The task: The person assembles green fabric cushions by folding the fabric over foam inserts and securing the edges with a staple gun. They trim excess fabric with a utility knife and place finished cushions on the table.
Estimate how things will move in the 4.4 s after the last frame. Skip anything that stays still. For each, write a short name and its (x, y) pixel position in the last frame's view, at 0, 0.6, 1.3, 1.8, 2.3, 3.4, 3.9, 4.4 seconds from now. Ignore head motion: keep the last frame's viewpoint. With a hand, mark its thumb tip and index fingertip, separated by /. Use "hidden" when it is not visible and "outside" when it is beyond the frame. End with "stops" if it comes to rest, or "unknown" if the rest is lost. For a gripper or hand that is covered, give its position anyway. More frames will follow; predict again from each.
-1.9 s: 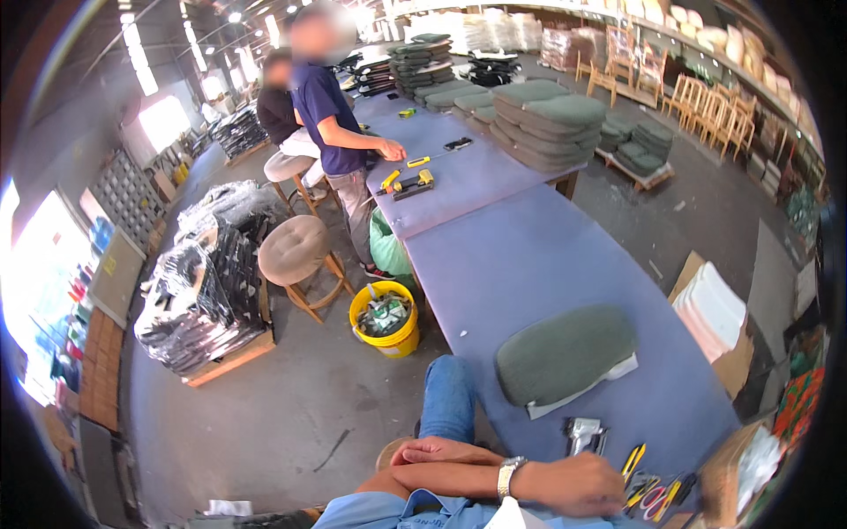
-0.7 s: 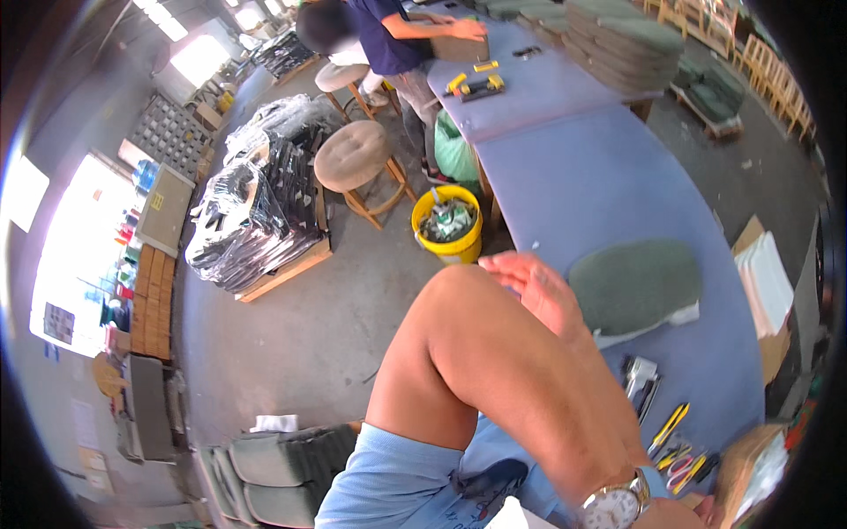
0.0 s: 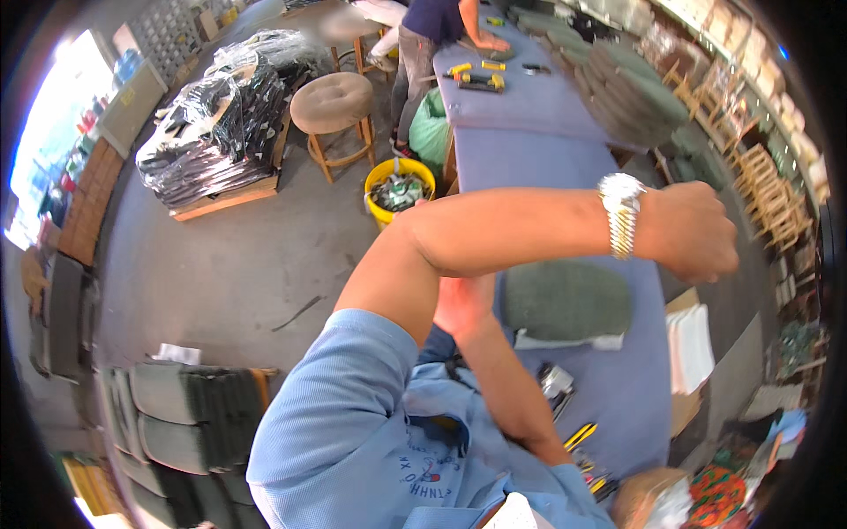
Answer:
left hand: (705, 278)/(703, 259) (491, 183)/(491, 178) (503, 176)/(503, 177) (510, 230)/(512, 227) (544, 232)/(551, 224) (639, 387)/(662, 401) (680, 355)/(683, 354) (595, 264)/(597, 257)
right hand: (468, 235)/(432, 218) (443, 259)/(410, 245) (496, 235)/(484, 237) (476, 220)/(486, 212) (523, 240)/(538, 220) (513, 348)/(513, 347) (507, 353)/(510, 353) (537, 342)/(526, 341)

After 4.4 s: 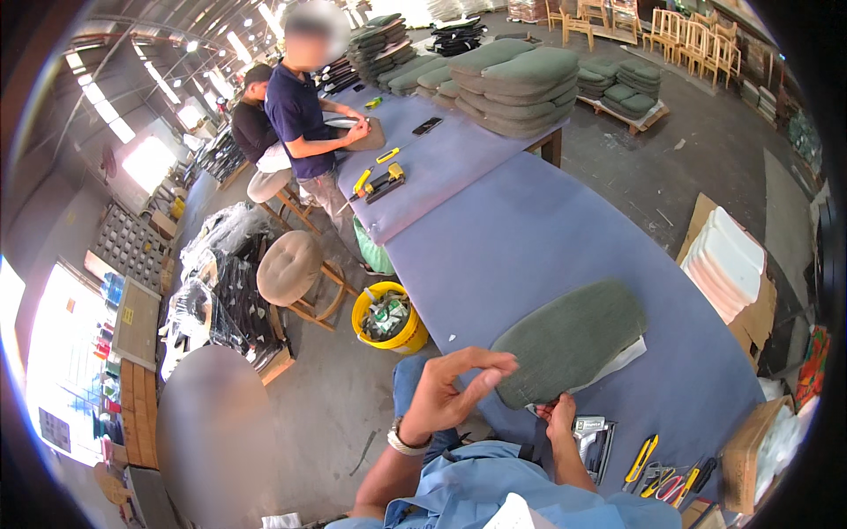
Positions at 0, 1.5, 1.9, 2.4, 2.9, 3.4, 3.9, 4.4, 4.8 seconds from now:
green fabric cushion with white lining: (569, 344) (562, 405) (552, 399) (556, 390) (562, 379) (584, 366) (562, 381) (572, 386) (571, 395)
left hand: (502, 377)/(509, 361) (522, 434)/(525, 410) (521, 445)/(520, 413) outside outside outside outside (532, 438)/(527, 386) (534, 444)/(540, 400)
right hand: (566, 388)/(556, 392) (555, 435)/(550, 438) (565, 418)/(558, 433) (578, 414)/(574, 420) (567, 408)/(568, 425) (567, 407)/(572, 419) (549, 411)/(556, 417) (574, 408)/(586, 396) (596, 382)/(606, 382)

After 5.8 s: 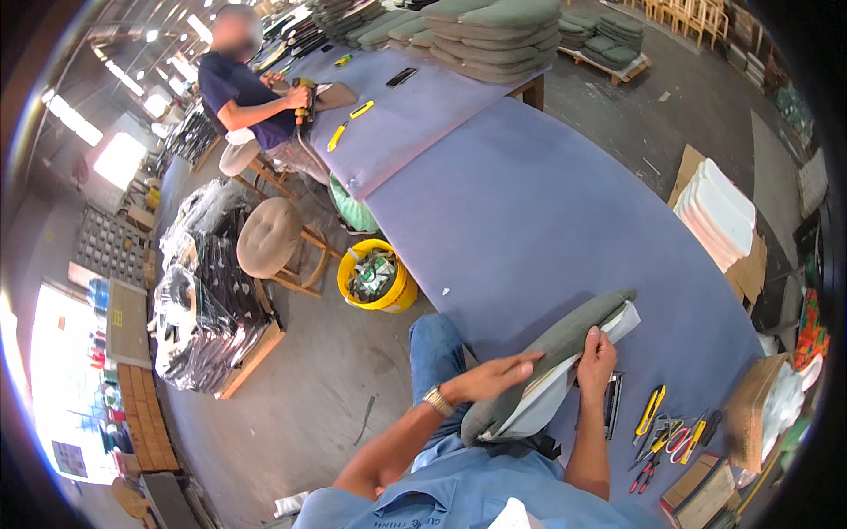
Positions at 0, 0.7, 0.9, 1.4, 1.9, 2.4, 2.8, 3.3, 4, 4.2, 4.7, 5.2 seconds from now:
green fabric cushion with white lining: (549, 366) (553, 353) (559, 355) (561, 353) (579, 325) (592, 334) (552, 355) (562, 356) (565, 342) (566, 349) (560, 357) (568, 364)
silver pneumatic staple gun: (611, 403) (611, 403) (611, 403) (611, 403) (611, 403) (611, 403) (611, 403) (611, 403) (611, 403) (611, 403) (599, 400) (650, 369)
left hand: (531, 373)/(540, 351) (577, 331)/(576, 311) (579, 335)/(578, 310) (585, 343)/(582, 318) (605, 233)/(643, 246) (628, 184)/(638, 207) (578, 287)/(580, 277) (578, 343)/(577, 325) (571, 366)/(562, 327) (581, 362)/(574, 324) stops
right hand: (594, 328)/(588, 347) (579, 339)/(570, 358) (583, 343)/(573, 360) (585, 355)/(572, 369) (577, 366)/(572, 383) (574, 374)/(566, 386) (588, 358)/(577, 377) (590, 359)/(575, 358) (573, 358)/(567, 376) (590, 366)/(587, 376) (584, 399)/(609, 379) (622, 392)/(646, 364)

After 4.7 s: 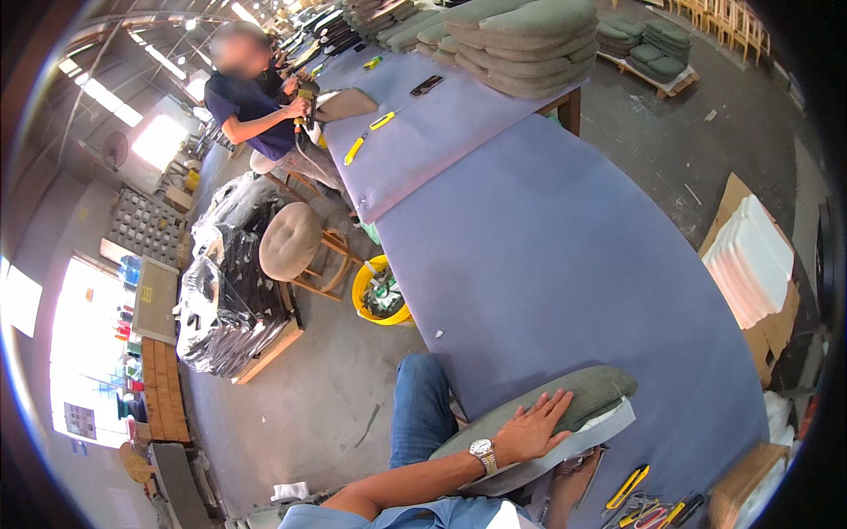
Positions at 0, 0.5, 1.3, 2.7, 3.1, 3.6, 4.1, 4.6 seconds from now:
silver pneumatic staple gun: (577, 466) (619, 469) (595, 457) (583, 461) (586, 465) (603, 460) (565, 482) (565, 482)
left hand: (565, 433)/(567, 394) (563, 430)/(563, 391) (559, 436)/(561, 394) (547, 438)/(562, 391) (550, 442)/(564, 393) (569, 429)/(569, 387) outside outside
right hand: (566, 457)/(597, 443) (593, 474)/(627, 450) (576, 468)/(598, 432) (569, 472)/(590, 433) (569, 472)/(588, 438) (589, 465)/(614, 446) (572, 419)/(589, 412) (576, 429)/(590, 412)

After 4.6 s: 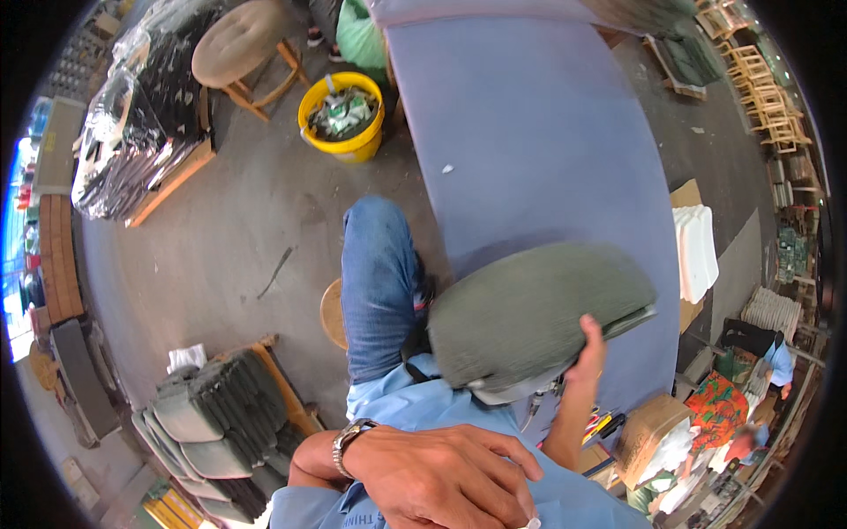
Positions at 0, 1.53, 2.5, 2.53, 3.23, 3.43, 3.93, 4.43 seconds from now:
green fabric cushion with white lining: (536, 315) (580, 186) (552, 168) (553, 170) (520, 169) (570, 207) (548, 314) (545, 332)
left hand: outside (230, 26)/(241, 31) unknown
right hand: (583, 315)/(584, 302) (577, 207)/(612, 206) (589, 168)/(584, 179) (591, 167)/(586, 178) (576, 177)/(551, 175) (607, 228)/(577, 206) (579, 352)/(579, 340) (576, 323)/(559, 338)

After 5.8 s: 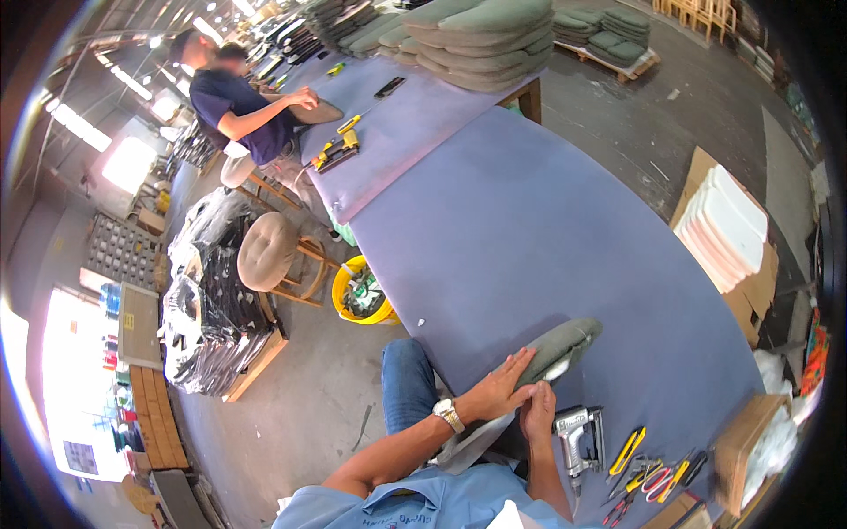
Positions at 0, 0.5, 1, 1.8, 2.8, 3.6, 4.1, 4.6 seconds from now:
green fabric cushion with white lining: (527, 381) (525, 390) (531, 397) (534, 387) (532, 388) (523, 400) (529, 389) (528, 392)
silver pneumatic staple gun: (580, 439) (580, 439) (610, 428) (554, 431) (547, 434) (549, 426) (542, 433) (540, 436)
left hand: (532, 387)/(529, 350) (540, 398)/(533, 359) (534, 397)/(528, 356) (521, 410)/(529, 358) (521, 408)/(526, 355) (511, 384)/(519, 362) (508, 418)/(508, 368) (505, 421)/(511, 370)
right hand: (539, 382)/(526, 396) (588, 437)/(596, 427) (590, 443)/(607, 426) (541, 444)/(557, 395) (533, 447)/(550, 401) (534, 441)/(545, 399) (531, 449)/(544, 401) (525, 452)/(539, 406)

